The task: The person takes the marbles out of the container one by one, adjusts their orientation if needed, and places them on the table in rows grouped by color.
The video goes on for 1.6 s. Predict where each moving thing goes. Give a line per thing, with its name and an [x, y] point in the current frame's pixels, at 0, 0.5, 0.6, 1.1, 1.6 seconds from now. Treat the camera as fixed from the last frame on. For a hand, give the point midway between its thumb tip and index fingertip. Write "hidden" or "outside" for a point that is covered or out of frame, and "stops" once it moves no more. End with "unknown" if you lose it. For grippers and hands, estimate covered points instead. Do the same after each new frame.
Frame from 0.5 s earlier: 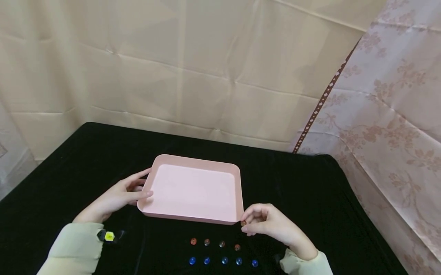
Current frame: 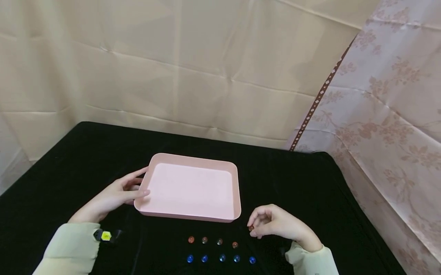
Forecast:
red glass marble: [251, 228] [252, 242] stops
right hand: [251, 230] [253, 243] [253, 245] stops

